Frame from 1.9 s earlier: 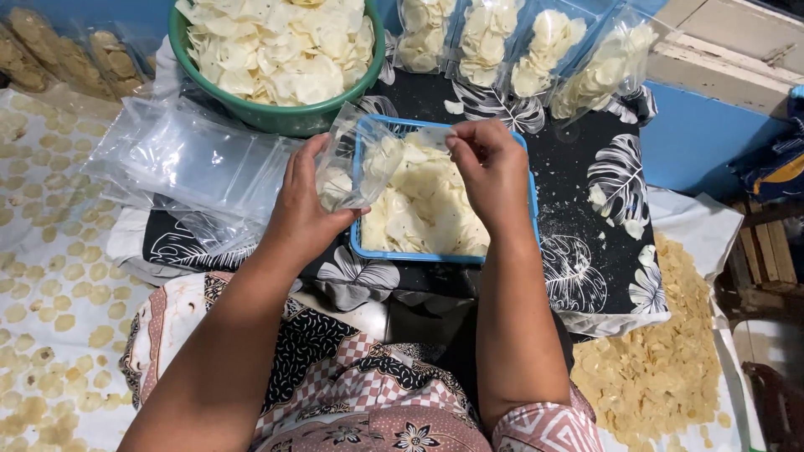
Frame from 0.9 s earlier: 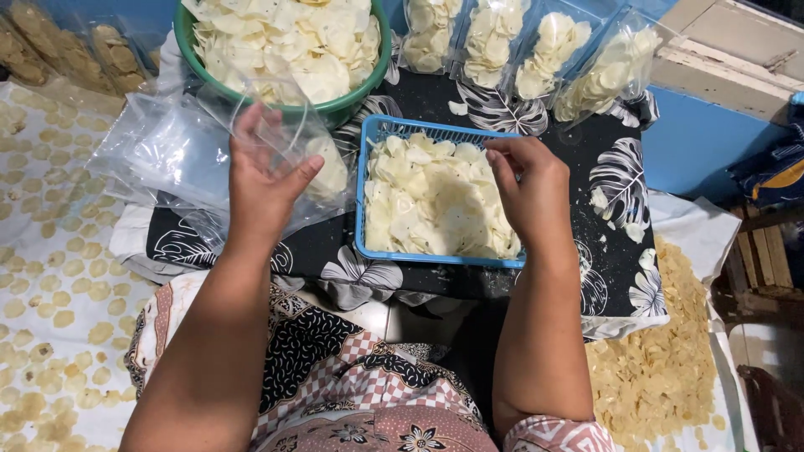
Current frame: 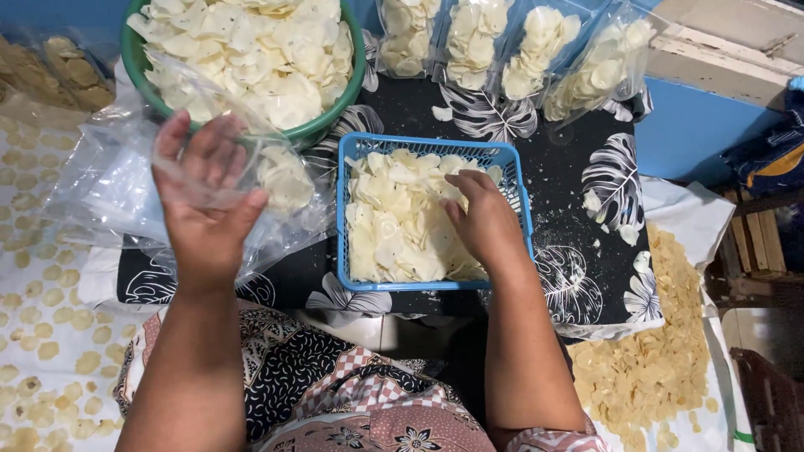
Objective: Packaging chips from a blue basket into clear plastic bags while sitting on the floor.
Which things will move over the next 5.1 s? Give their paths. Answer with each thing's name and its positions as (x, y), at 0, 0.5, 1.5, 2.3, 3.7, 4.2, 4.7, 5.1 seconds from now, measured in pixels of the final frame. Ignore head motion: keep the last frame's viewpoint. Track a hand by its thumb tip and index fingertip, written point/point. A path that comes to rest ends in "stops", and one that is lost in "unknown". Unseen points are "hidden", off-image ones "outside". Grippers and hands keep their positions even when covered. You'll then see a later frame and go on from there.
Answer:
clear plastic bag: (245, 157) (288, 230) (309, 215) (338, 255) (300, 169) (330, 170) (325, 171) (324, 168)
pale round chip: hidden hidden hidden hidden hidden (409, 171) (376, 148) hidden
left hand: (265, 189)/(177, 117) (228, 201)/(262, 120) (239, 212)/(278, 170) (341, 322)/(333, 171) (350, 202)/(254, 132) (369, 210)/(296, 134) (364, 214)/(291, 134) (360, 210)/(287, 133)
right hand: (450, 205)/(448, 179) (363, 234)/(354, 230) (367, 239)/(371, 230) (369, 237)/(361, 225) (410, 240)/(404, 234) (431, 179)/(434, 174) (410, 160)/(393, 150) (412, 233)/(409, 222)

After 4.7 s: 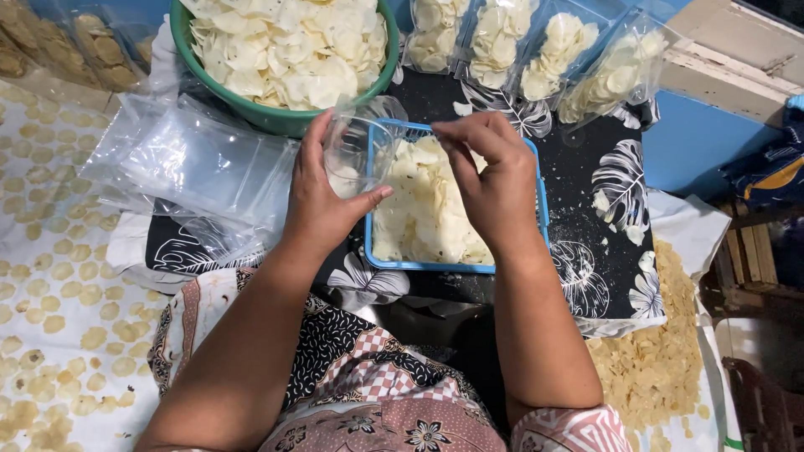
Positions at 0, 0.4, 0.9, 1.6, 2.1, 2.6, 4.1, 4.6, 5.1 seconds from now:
clear plastic bag: (359, 151) (358, 147) (366, 149) (366, 153) (365, 153) (369, 153) (368, 159) stops
pale round chip: hidden hidden hidden hidden (465, 183) (444, 159) hidden hidden hidden
pale round chip: hidden hidden hidden hidden hidden hidden (448, 145) (353, 187) (350, 187)
left hand: (391, 195)/(330, 112) (388, 190)/(327, 111) (393, 199)/(337, 116) (394, 201)/(342, 117) (390, 200)/(337, 120) (391, 203)/(342, 120) (389, 208)/(345, 126) stops
right hand: (446, 140)/(433, 129) (429, 220)/(426, 210) (453, 167)/(461, 147) (469, 191)/(464, 180) (475, 185)/(476, 185) (462, 161)/(463, 152) (466, 152)/(464, 151) (481, 151)/(469, 140) (453, 174)/(449, 166)

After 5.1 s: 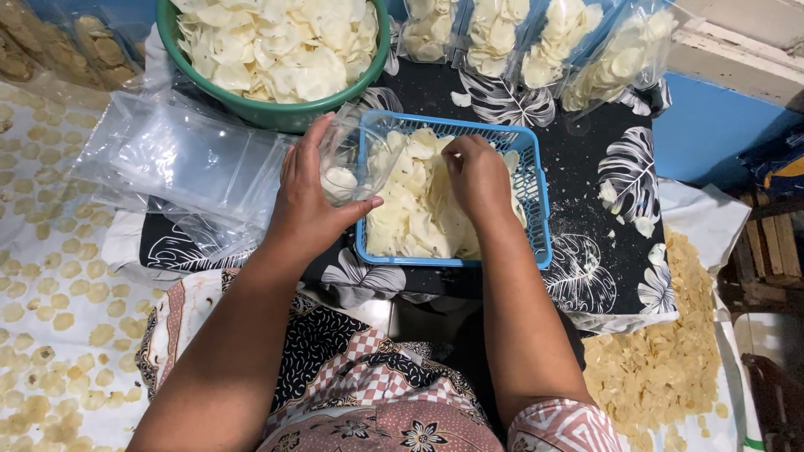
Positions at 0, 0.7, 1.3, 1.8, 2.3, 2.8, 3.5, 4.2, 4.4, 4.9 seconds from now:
clear plastic bag: (358, 154) (361, 155) (363, 159) (362, 158) (364, 160) (366, 160) (365, 161) (309, 149) (298, 141) (307, 135)
pale round chip: hidden hidden hidden hidden (404, 167) (439, 120) (345, 182) hidden hidden hidden
left hand: (377, 204)/(328, 120) (382, 202)/(332, 117) (384, 206)/(337, 119) (380, 209)/(333, 123) (382, 208)/(335, 123) (384, 210)/(340, 122) (386, 209)/(341, 122) (345, 165)/(261, 96) (329, 159)/(248, 94) (353, 181)/(264, 99)
right hand: (451, 165)/(446, 156) (468, 141)/(466, 135) (450, 145)/(439, 131) (424, 176)/(423, 151) (418, 171)/(411, 161) (461, 127)/(455, 116) (423, 159)/(406, 151) (444, 180)/(430, 168) (420, 195)/(407, 171) (447, 164)/(443, 155)

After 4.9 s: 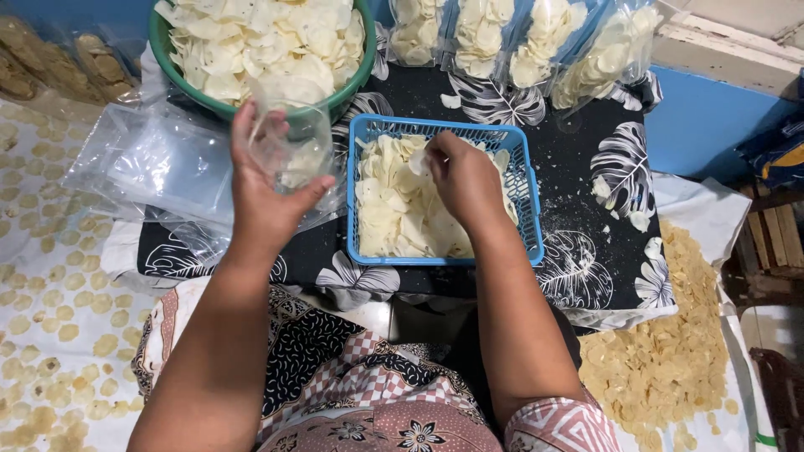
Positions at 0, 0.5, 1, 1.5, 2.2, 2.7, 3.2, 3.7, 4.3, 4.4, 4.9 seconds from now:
clear plastic bag: (291, 138) (359, 173) (338, 159) (310, 149) (336, 153) (337, 153) (348, 162) (362, 173) (293, 138) (298, 138) (340, 155)
pale round chip: (420, 161) (392, 168) hidden hidden hidden hidden hidden hidden hidden hidden hidden
pale round chip: hidden hidden hidden hidden hidden hidden (425, 135) (385, 171) hidden hidden hidden
left hand: (340, 182)/(248, 104) (369, 212)/(329, 131) (362, 200)/(300, 118) (360, 185)/(274, 110) (372, 200)/(303, 117) (371, 201)/(304, 117) (373, 210)/(315, 120) (376, 215)/(335, 133) (342, 172)/(246, 111) (347, 178)/(256, 111) (373, 203)/(306, 118)
right hand: (434, 163)/(430, 155) (421, 167)/(412, 173) (447, 153)/(422, 150) (455, 195)/(447, 189) (467, 164)/(462, 164) (431, 203)/(432, 183) (444, 139)/(455, 122) (407, 163)/(403, 160) (472, 179)/(463, 175) (467, 180)/(452, 171) (477, 138)/(481, 130)

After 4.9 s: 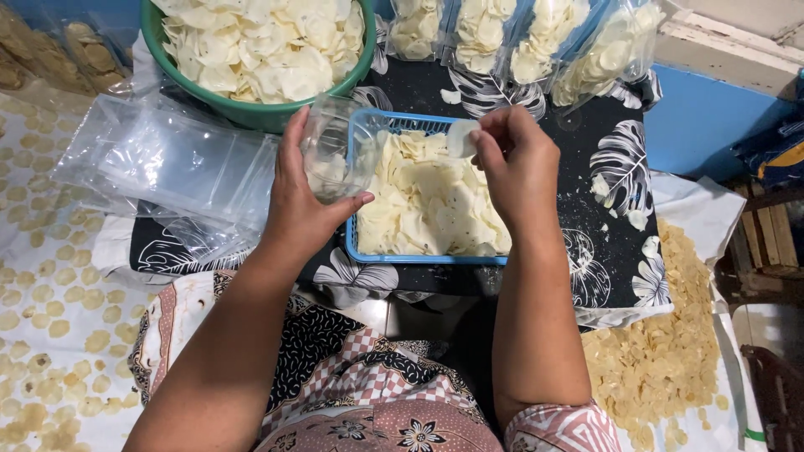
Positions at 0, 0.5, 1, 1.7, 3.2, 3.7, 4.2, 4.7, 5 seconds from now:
clear plastic bag: (339, 151) (355, 165) (351, 162) (351, 160) (263, 150) (273, 154) (269, 155) (263, 178) (289, 194)
left hand: (372, 200)/(305, 112) (376, 211)/(327, 123) (371, 208)/(321, 121) (372, 205)/(316, 116) (256, 169)/(201, 91) (289, 177)/(227, 103) (281, 174)/(226, 96) (211, 172)/(230, 101) (226, 188)/(264, 119)
right hand: (479, 135)/(484, 127) (405, 163)/(388, 165) (475, 176)/(465, 166) (460, 153)/(460, 149) (366, 168)/(405, 106) (316, 222)/(337, 148) (283, 257)/(311, 166) (324, 214)/(321, 161) (319, 241)/(330, 152)

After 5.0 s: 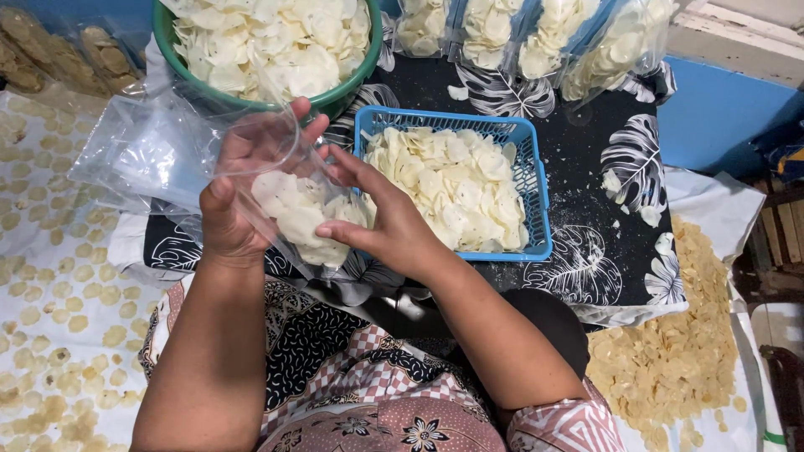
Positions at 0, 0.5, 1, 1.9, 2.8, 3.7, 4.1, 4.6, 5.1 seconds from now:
clear plastic bag: (291, 191) (302, 162) (277, 148) (353, 177) (309, 152) (345, 165) (343, 169) (309, 167) (306, 168)
pale round chip: hidden hidden hidden hidden hidden (392, 154) (333, 178) hidden hidden
left hand: (229, 185)/(266, 116) (325, 185)/(303, 124) (310, 147)/(267, 112) (366, 221)/(346, 161) (335, 154)/(296, 119) (365, 193)/(332, 154) (370, 196)/(331, 153) (263, 179)/(285, 134) (246, 169)/(273, 137)
right hand: (322, 238)/(333, 149) (332, 211)/(345, 141) (440, 194)/(429, 170) (446, 154)/(428, 168) (438, 185)/(428, 173) (421, 157)/(405, 160) (420, 145)/(390, 134) (432, 176)/(422, 162) (425, 159)/(426, 155)

